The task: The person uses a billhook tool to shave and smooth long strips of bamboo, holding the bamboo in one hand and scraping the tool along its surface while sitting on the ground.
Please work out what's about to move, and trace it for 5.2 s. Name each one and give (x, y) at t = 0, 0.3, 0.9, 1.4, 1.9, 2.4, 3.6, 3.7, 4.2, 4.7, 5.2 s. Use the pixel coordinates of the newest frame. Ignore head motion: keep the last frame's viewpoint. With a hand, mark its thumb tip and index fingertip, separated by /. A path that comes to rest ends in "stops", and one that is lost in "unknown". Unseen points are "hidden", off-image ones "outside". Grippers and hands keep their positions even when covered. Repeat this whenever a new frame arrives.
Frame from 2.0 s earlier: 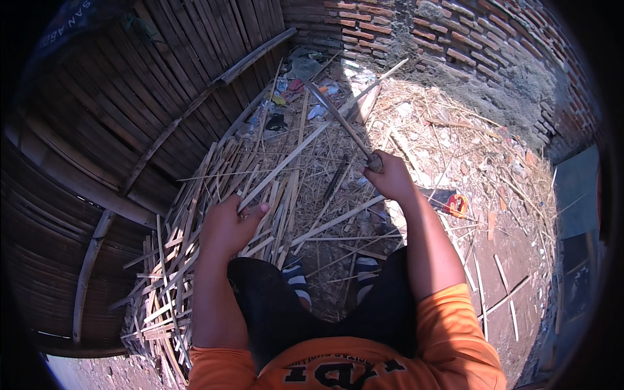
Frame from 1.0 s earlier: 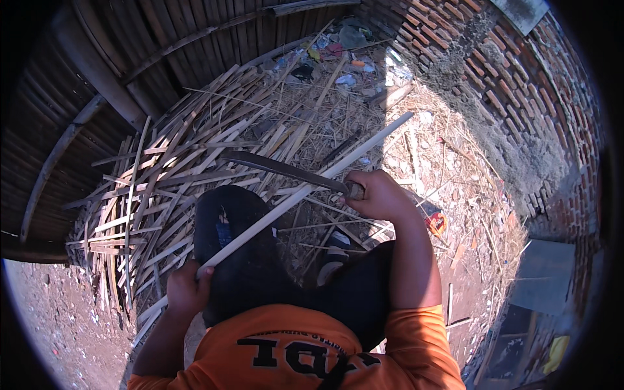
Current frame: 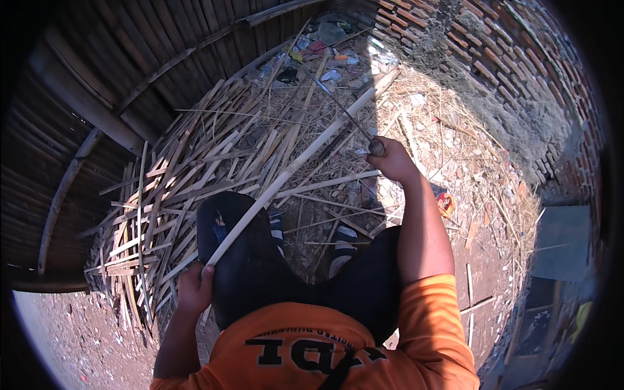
billhook knife: (343, 110) (275, 172) (329, 124) (336, 127) (319, 141) (305, 141) (297, 139) (321, 120) (322, 123) (304, 130) (290, 140)
long bamboo strip: (288, 173) (278, 169) (279, 173) (284, 181) (284, 186) (285, 185) (295, 175) (285, 167) (284, 179) stops
right hand: (359, 162)/(363, 150) (337, 182)/(338, 167) (363, 167)/(367, 157) (366, 168)/(371, 157) (358, 178)/(363, 162) (346, 179)/(351, 163) (341, 182)/(347, 164) (348, 171)/(357, 156) (343, 171)/(348, 155) (333, 180)/(338, 161) (330, 186)/(333, 167)

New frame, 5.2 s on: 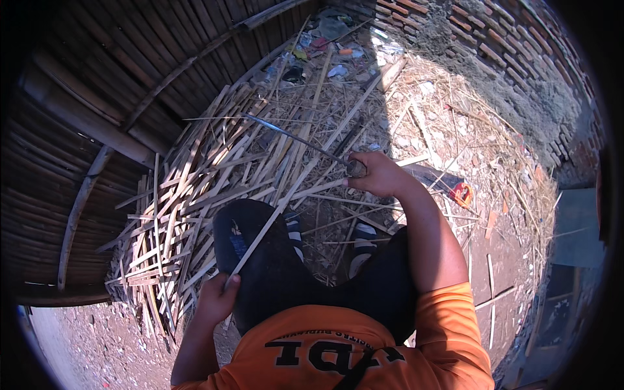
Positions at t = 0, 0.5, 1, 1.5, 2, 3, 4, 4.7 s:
billhook knife: (302, 141) (302, 145) (296, 152) (317, 137) (316, 131) (308, 137) (312, 134) (280, 206)
right hand: (346, 186)/(348, 166) (344, 188)/(349, 167) (344, 192)/(347, 171) (355, 181)/(360, 166) (346, 177)/(348, 158) (348, 185)/(350, 166) (353, 181)/(353, 160) (342, 209)/(343, 187)

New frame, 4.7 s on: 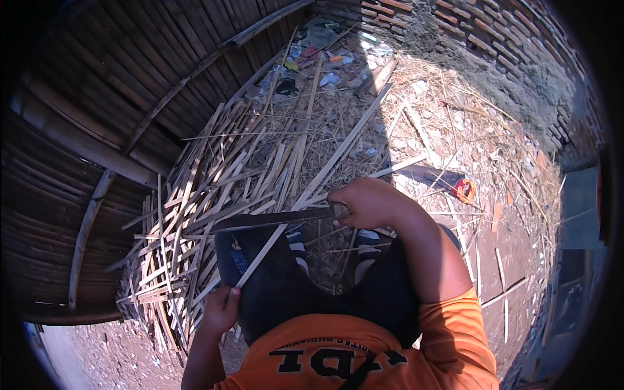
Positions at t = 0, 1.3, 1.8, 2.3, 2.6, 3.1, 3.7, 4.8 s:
billhook knife: (280, 217) (324, 125) (326, 122) (331, 118) (283, 216) (278, 226) (300, 175) (281, 212)
right hand: (341, 217)/(341, 195) (360, 178)/(360, 159) (359, 172)/(365, 156) (361, 171)/(365, 154) (340, 220)/(338, 196) (339, 220)/(338, 198) (360, 196)/(360, 179) (343, 214)/(345, 194)

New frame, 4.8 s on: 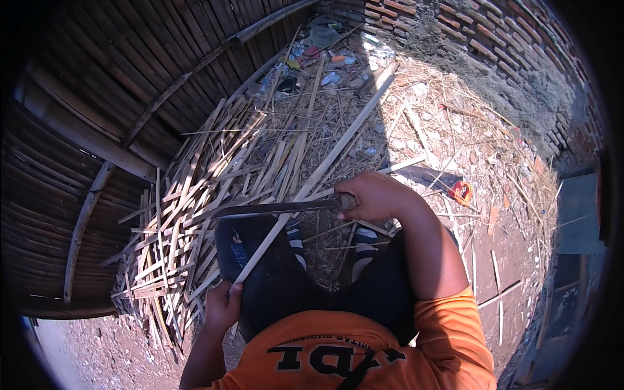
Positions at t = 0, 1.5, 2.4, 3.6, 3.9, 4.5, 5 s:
billhook knife: (283, 208) (289, 183) (274, 216) (282, 202) (278, 201) (272, 222) (271, 224)
right hand: (344, 211)/(346, 191) (351, 195)/(356, 180) (335, 213)/(335, 194) (340, 207)/(340, 190) (340, 209)/(339, 191) (334, 221)/(333, 200) (333, 221)/(332, 201)

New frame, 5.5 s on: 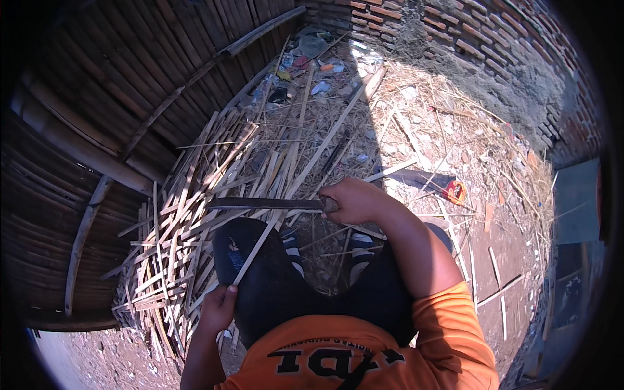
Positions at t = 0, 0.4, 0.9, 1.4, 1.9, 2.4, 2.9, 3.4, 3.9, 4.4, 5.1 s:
billhook knife: (271, 204) (300, 149) (292, 156) (279, 174) (277, 181) (279, 193) (261, 222) (267, 198) (279, 189) (275, 202) (283, 189)
right hand: (329, 215)/(331, 196) (341, 189)/(343, 174) (332, 198)/(334, 181) (333, 199)/(334, 182) (336, 200)/(333, 180) (339, 204)/(338, 186) (328, 217)/(326, 201) (328, 214)/(328, 195) (337, 206)/(339, 187) (332, 214)/(332, 194) (342, 199)/(341, 182)

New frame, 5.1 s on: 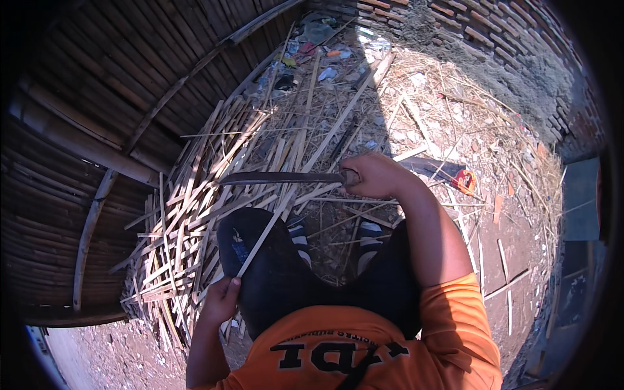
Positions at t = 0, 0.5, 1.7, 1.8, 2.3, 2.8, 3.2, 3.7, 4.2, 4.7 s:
billhook knife: (288, 177) (289, 166) (387, 69) (389, 72) (390, 74) (361, 86) (354, 97) (350, 100) (340, 111) (332, 116)
long bamboo strip: (304, 173) (300, 171) (216, 168) (216, 168) (216, 168) (216, 168) hidden hidden hidden hidden
bunch of bamboo strips: (195, 204) (195, 204) (195, 204) (195, 204) (195, 204) (195, 204) (199, 202) (188, 193) (187, 202) (187, 202)
left hand: (237, 279)/(238, 292) (238, 279)/(238, 291) (194, 238)/(175, 228) (214, 244)/(198, 232) (253, 249)/(245, 237) (235, 235)/(233, 225) (228, 221)/(223, 203) (213, 186)/(206, 174) (253, 225)/(248, 214) (243, 218)/(234, 212)
right hand: (348, 187)/(347, 170) (346, 186)/(345, 169) (387, 128)/(396, 130) (388, 129)/(398, 132) (389, 139)/(398, 138) (370, 146)/(381, 146) (365, 151)/(377, 151) (364, 154)/(376, 153) (361, 163)/(370, 158) (355, 165)/(364, 162)

